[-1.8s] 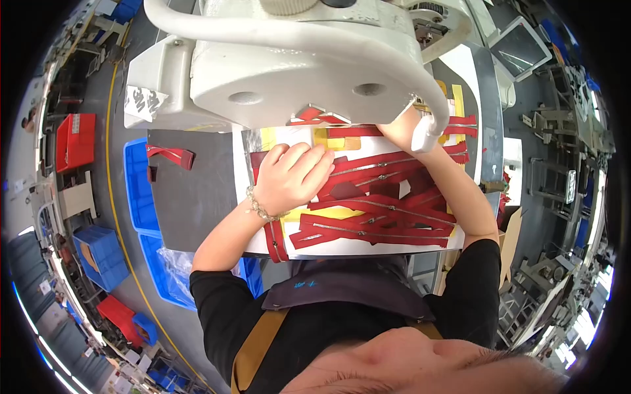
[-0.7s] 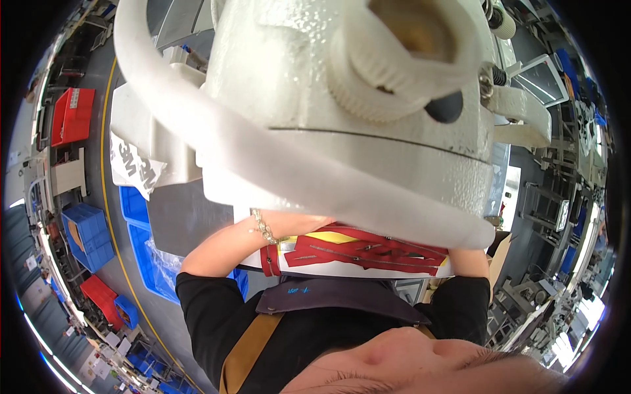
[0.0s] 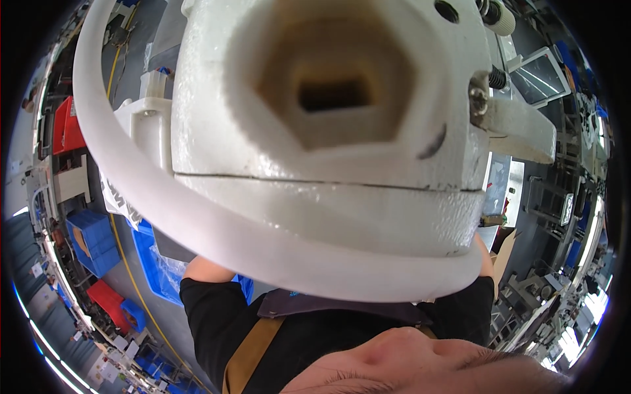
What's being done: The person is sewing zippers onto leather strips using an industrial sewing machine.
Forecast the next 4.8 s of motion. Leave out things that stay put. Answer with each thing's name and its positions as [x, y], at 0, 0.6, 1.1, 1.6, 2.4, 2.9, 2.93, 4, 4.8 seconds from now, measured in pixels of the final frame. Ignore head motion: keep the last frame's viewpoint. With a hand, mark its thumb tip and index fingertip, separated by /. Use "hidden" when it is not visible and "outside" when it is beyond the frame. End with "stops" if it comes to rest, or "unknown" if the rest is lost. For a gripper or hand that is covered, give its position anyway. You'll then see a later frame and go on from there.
left hand: [273, 208]/[273, 179] [343, 218]/[343, 190] [345, 217]/[349, 186] [345, 217]/[349, 186] [338, 212]/[348, 185] [318, 185]/[312, 177] [317, 184]/[311, 176] [320, 177]/[332, 161] [326, 176]/[334, 163]
right hand: [395, 181]/[380, 162] [399, 181]/[385, 163] [410, 181]/[402, 170] [413, 180]/[411, 168] [373, 181]/[369, 166] [373, 179]/[366, 171] [372, 180]/[365, 172] [382, 186]/[372, 170] [378, 183]/[368, 172]

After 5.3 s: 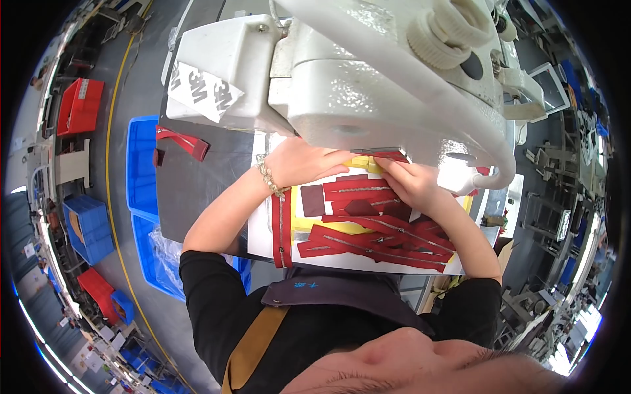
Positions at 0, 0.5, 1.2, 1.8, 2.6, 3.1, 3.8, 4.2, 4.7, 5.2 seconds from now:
left hand: [344, 169]/[350, 153] [343, 169]/[347, 152] [338, 166]/[351, 150] [341, 166]/[347, 144] [343, 168]/[346, 143] [340, 161]/[352, 143] [336, 159]/[352, 141] [339, 158]/[351, 141] [337, 158]/[348, 140] [329, 146]/[317, 129]
right hand: [389, 174]/[378, 161] [372, 175]/[367, 157] [366, 171]/[367, 150] [370, 170]/[369, 150] [372, 171]/[367, 154] [374, 172]/[367, 152] [377, 172]/[369, 149] [376, 170]/[369, 148] [374, 169]/[368, 151] [372, 160]/[373, 151]

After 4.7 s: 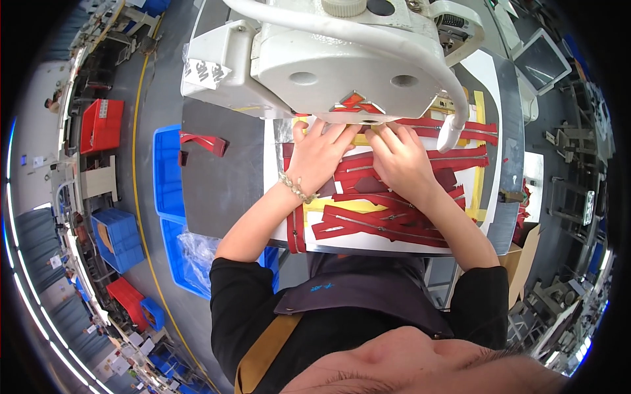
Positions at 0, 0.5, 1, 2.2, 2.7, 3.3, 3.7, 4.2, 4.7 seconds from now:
red zipper with metal teeth: [432, 128] [432, 128] [432, 128] [432, 128] [432, 128] [422, 131] [415, 131] [418, 132] [463, 141]
left hand: [347, 145]/[354, 126] [338, 135]/[327, 121] [347, 133]/[340, 116] [348, 150]/[336, 113] [349, 149]/[341, 123] [326, 136]/[339, 126] [324, 136]/[339, 126] [328, 136]/[340, 126] [336, 142]/[342, 131]
right hand: [382, 151]/[373, 133] [378, 142]/[377, 133] [382, 138]/[383, 130] [386, 152]/[386, 146] [395, 93]/[404, 77] [397, 135]/[403, 125] [395, 128]/[405, 135] [376, 124]/[377, 116] [415, 136]/[426, 143]

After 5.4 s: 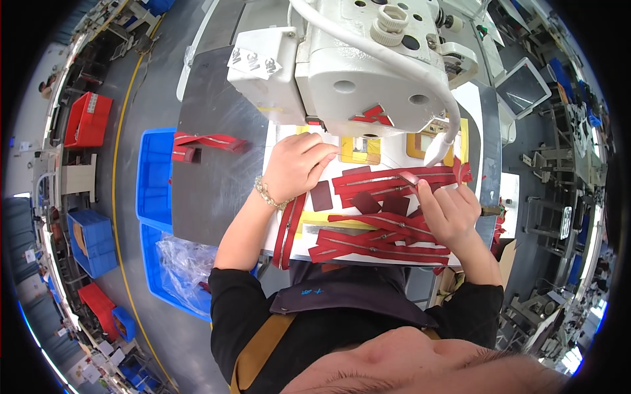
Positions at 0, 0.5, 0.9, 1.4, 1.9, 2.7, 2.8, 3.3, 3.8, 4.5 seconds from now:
red zipper with metal teeth: [449, 184] [354, 222] [281, 246] [287, 232] [286, 221] [291, 208] stops
red zipper with leather end tabs: [286, 234] [289, 231] [274, 211] [274, 211] [269, 229] [278, 217] stops
left hand: [332, 155]/[336, 151] [307, 152]/[306, 155] [294, 160]/[289, 164] [306, 190]/[302, 186] [288, 168]/[287, 167] [335, 194]/[343, 183] [331, 188]/[340, 172] [329, 199]/[346, 176] [336, 191]/[345, 173] [334, 184]/[344, 171]
right hand: [423, 189]/[423, 183] [356, 242]/[327, 215] [295, 277]/[270, 231] [285, 277]/[274, 235] [298, 292]/[278, 247] [379, 258]/[380, 253] [387, 254]/[390, 247] [381, 245]/[380, 235] [402, 238]/[412, 238] [420, 199]/[441, 186]

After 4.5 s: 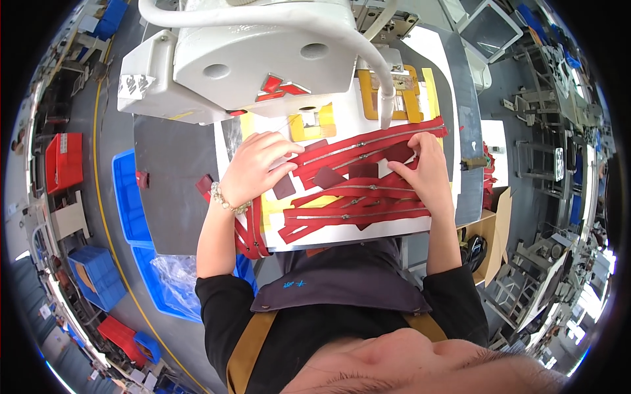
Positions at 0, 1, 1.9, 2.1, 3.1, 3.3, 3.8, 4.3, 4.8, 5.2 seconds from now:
maroon leather patch: [399, 154] [332, 189] [324, 167] [323, 167] [322, 165] [322, 163] [319, 162] [316, 163] [311, 163] [312, 119]
left hand: [293, 168]/[300, 151] [318, 210]/[326, 200] [315, 169]/[307, 168] [317, 164]/[308, 166] [317, 163]/[305, 166] [318, 168]/[303, 172] [317, 165]/[300, 174] [315, 167]/[289, 177] [308, 166]/[294, 170] [304, 147]/[306, 129]
right hand: [394, 163]/[413, 146] [339, 189]/[338, 180] [328, 182]/[325, 159] [328, 177]/[325, 162] [330, 173]/[327, 169] [330, 170]/[328, 167] [328, 167]/[325, 165] [325, 171]/[322, 168] [316, 169]/[322, 172] [313, 117]/[318, 128]

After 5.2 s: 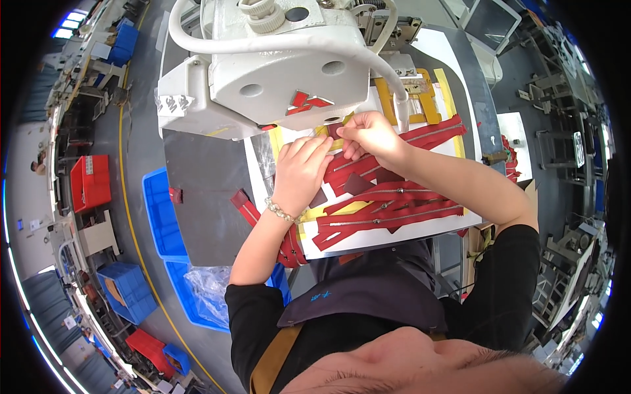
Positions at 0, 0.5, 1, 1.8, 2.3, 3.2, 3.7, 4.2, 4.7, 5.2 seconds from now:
red zipper with metal teeth: [402, 144] [402, 144] [402, 144] [402, 144] [402, 144] [382, 156] [388, 118] stops
left hand: [330, 158]/[331, 140] [325, 153]/[331, 135] [329, 155]/[333, 133] [328, 156]/[332, 134] [342, 186]/[343, 172] [327, 179]/[340, 170] [339, 164]/[355, 145] [350, 168]/[355, 137] [352, 178]/[359, 162] [350, 178]/[359, 169]
right hand: [336, 128]/[342, 138] [336, 128]/[345, 140] [366, 140]/[351, 131] [363, 147]/[350, 140] [371, 154]/[353, 133] [440, 175]/[418, 149] [452, 115]/[423, 105] [446, 118]/[421, 111] [373, 103]/[368, 88] [368, 132]/[359, 114]

